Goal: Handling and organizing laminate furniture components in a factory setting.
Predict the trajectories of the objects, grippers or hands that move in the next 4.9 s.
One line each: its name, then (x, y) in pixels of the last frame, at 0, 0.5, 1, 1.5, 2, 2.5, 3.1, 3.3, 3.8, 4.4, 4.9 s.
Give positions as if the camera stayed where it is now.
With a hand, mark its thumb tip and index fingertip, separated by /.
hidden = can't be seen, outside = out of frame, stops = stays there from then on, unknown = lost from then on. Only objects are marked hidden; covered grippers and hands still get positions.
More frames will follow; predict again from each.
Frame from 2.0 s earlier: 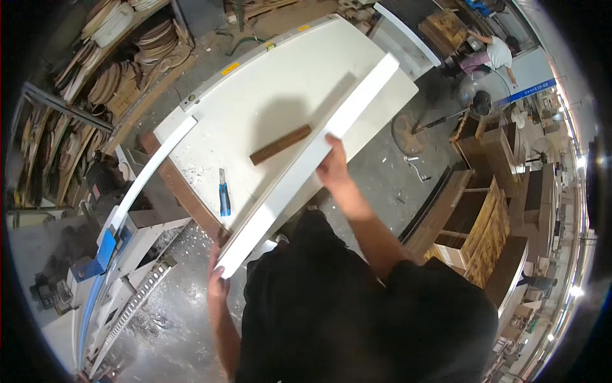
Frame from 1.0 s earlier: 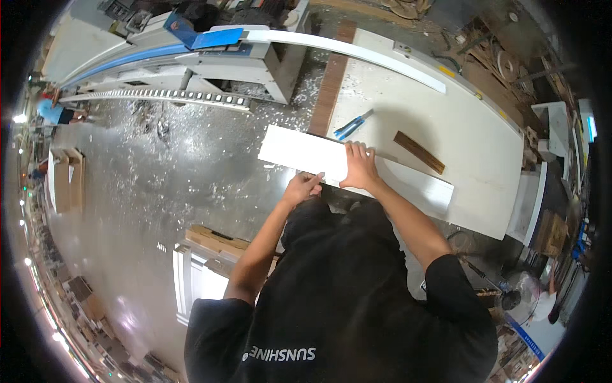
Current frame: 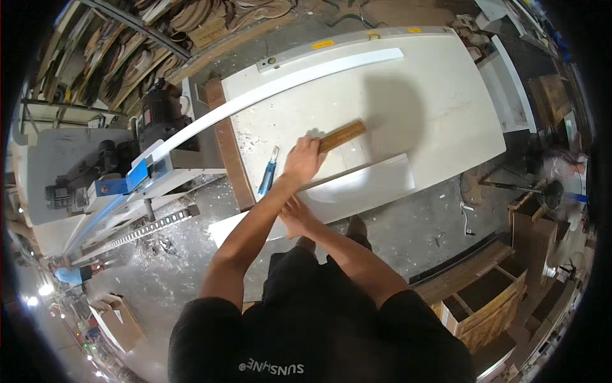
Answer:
stack of white laminate strips: (316, 202) (300, 205) (301, 211) (284, 214) (283, 213) (280, 215) (273, 217) (271, 217) (258, 221) (308, 208) (308, 206)
brown wooden block: (337, 138) (273, 83) (258, 144) (205, 240) (214, 234) (215, 231) (217, 233) (218, 237) (224, 235) (223, 242) (222, 242)
white laminate strip: (282, 84) (270, 84) (293, 129) (282, 138) stops
left hand: (321, 156)/(316, 142) (267, 90)/(263, 76) (260, 155)/(251, 144) (211, 250)/(212, 240) (221, 247)/(221, 234) (222, 244)/(222, 232) (220, 242)/(222, 230) (218, 242)/(223, 230) (224, 242)/(230, 232) (220, 246)/(229, 239) (219, 246)/(228, 238)
right hand: (290, 234)/(272, 202) (293, 233)/(271, 199) (302, 233)/(281, 197) (310, 222)/(282, 190) (305, 223)/(278, 190) (302, 223)/(276, 193) (297, 230)/(266, 197) (267, 248)/(237, 213) (246, 258)/(230, 216) (419, 167)/(429, 156) (413, 167)/(419, 157)

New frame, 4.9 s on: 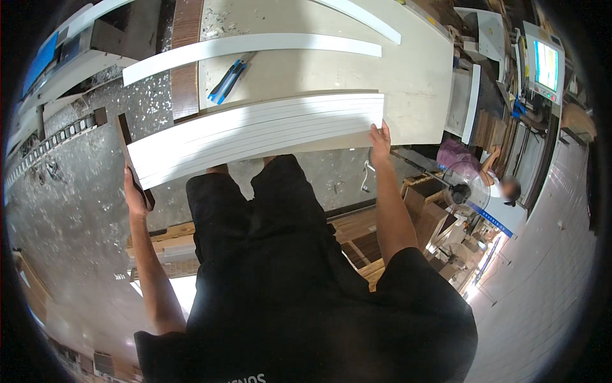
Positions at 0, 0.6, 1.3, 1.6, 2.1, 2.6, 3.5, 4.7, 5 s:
stack of white laminate strips: (263, 129) (266, 127) (255, 128) (239, 129) (227, 136) (227, 133) (230, 130) (234, 130) (255, 130)
brown wooden block: (132, 163) (130, 161) (142, 153) (138, 153) (144, 145) (152, 142) (138, 148) (151, 137) (186, 76)
left hand: (126, 168)/(137, 157) (126, 169)/(137, 159) (137, 161)/(142, 149) (134, 162)/(137, 148) (138, 162)/(140, 146) (145, 158)/(144, 142) (126, 155)/(142, 139) (147, 150)/(143, 136) (174, 109)/(160, 84)
right hand: (373, 125)/(377, 118) (396, 101)/(384, 95) (392, 99)/(399, 94) (201, 169)/(195, 102) (180, 170)/(163, 124) (187, 166)/(169, 122) (193, 164)/(176, 119) (193, 167)/(175, 120) (189, 175)/(180, 131)

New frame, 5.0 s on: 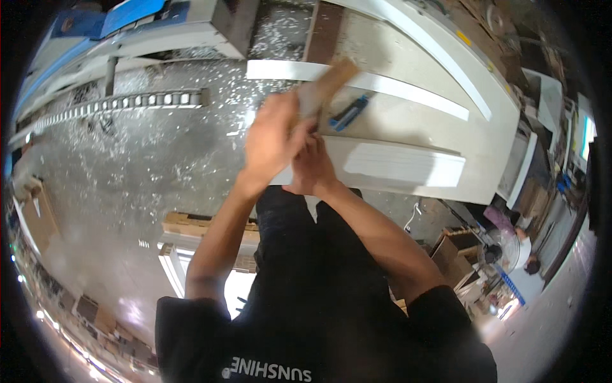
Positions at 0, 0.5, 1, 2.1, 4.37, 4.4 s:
stack of white laminate strips: (363, 163) (382, 165) (384, 167) (370, 163) (338, 155) (338, 155)
brown wooden block: (320, 93) (402, 129) stops
blue utility knife: (351, 112) (351, 112) (351, 112) (377, 109) (268, 153) (268, 150)
white laminate strip: (435, 48) (435, 48) (410, 76) (374, 65) stops
left hand: (306, 121)/(296, 91) (406, 72)/(412, 41) (390, 79)/(393, 60) (362, 126)/(355, 107) (262, 159)/(273, 145) (262, 154)/(273, 141)
right hand: (284, 183)/(289, 139) (280, 185)/(281, 142) (279, 180)/(284, 135) (289, 165)/(296, 126) (298, 176)/(302, 129) (297, 175)/(301, 129)

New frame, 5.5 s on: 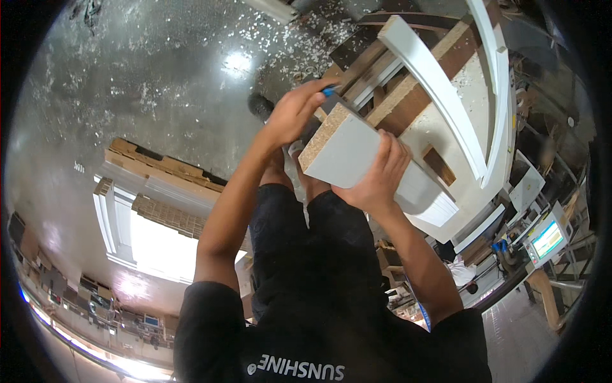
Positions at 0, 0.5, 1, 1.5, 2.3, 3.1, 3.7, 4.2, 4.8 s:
stack of white laminate strips: (397, 172) (402, 184) (408, 185) (398, 180) (173, 258) (125, 209) (131, 196) (139, 200) (140, 212)
blue utility knife: (328, 92) (423, 139) (424, 133) stops
left hand: (326, 95)/(334, 82) (414, 149)/(422, 131) (313, 196)/(307, 197) (392, 218)/(394, 196) (182, 273)/(174, 239) (123, 216)/(128, 201) (127, 207)/(132, 194) (132, 203)/(134, 201) (139, 216)/(141, 213)
right hand: (333, 169)/(382, 129) (314, 172)/(351, 120) (387, 198)/(419, 171) (397, 208)/(419, 171) (218, 291)/(182, 241) (120, 177)/(120, 143) (118, 158)/(126, 132) (140, 160)/(145, 140) (144, 189)/(149, 167)

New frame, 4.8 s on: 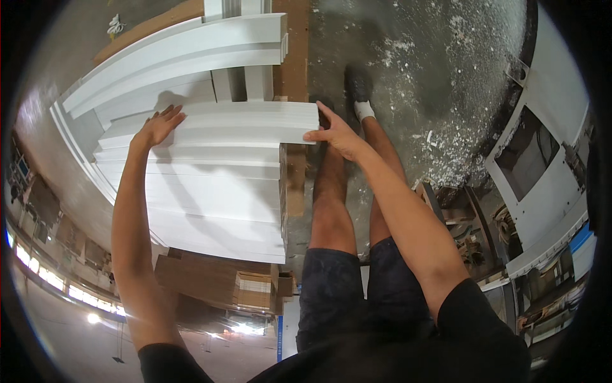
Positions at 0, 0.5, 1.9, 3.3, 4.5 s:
stack of white laminate strips: (206, 123) (194, 125) (193, 122) hidden hidden
white laminate strip: (456, 312) (456, 312) (456, 312) (456, 312) (435, 304)
left hand: (181, 116)/(176, 107) (166, 119)/(163, 110) (160, 115)/(158, 111) (433, 271)/(451, 256) (446, 296)/(450, 294)
right hand: (304, 137)/(316, 104) (265, 140)/(285, 106) (262, 144)/(280, 102) (409, 288)/(411, 286) (409, 297)/(406, 300)

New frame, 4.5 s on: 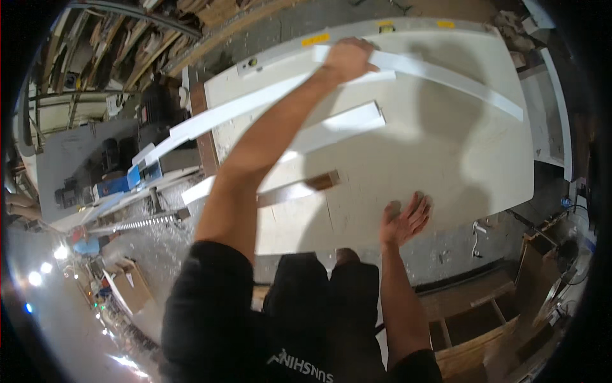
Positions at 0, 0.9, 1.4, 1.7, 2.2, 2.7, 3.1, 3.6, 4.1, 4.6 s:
white laminate strip: (304, 144) (304, 144) (300, 159) (295, 156) (301, 153) (312, 176) (324, 105) (275, 210) (307, 211) (309, 213)
white laminate strip: (304, 136) (304, 136) (302, 153) (296, 150) (302, 148) (312, 169) (327, 96) (275, 204) (307, 206) (309, 208)
white laminate strip: (426, 72) (309, 103) (292, 149) (263, 161) (260, 171) (245, 212) (184, 224) (219, 257) (266, 230) (251, 237)
left hand: (377, 70)/(371, 52) (246, 135)/(236, 114) (237, 182)/(230, 163) (243, 182)/(235, 162) (248, 187)/(242, 167) (254, 219)/(242, 204) (287, 237)/(246, 200) (226, 233)/(235, 223) (230, 249)/(233, 252) (202, 244)/(207, 232)

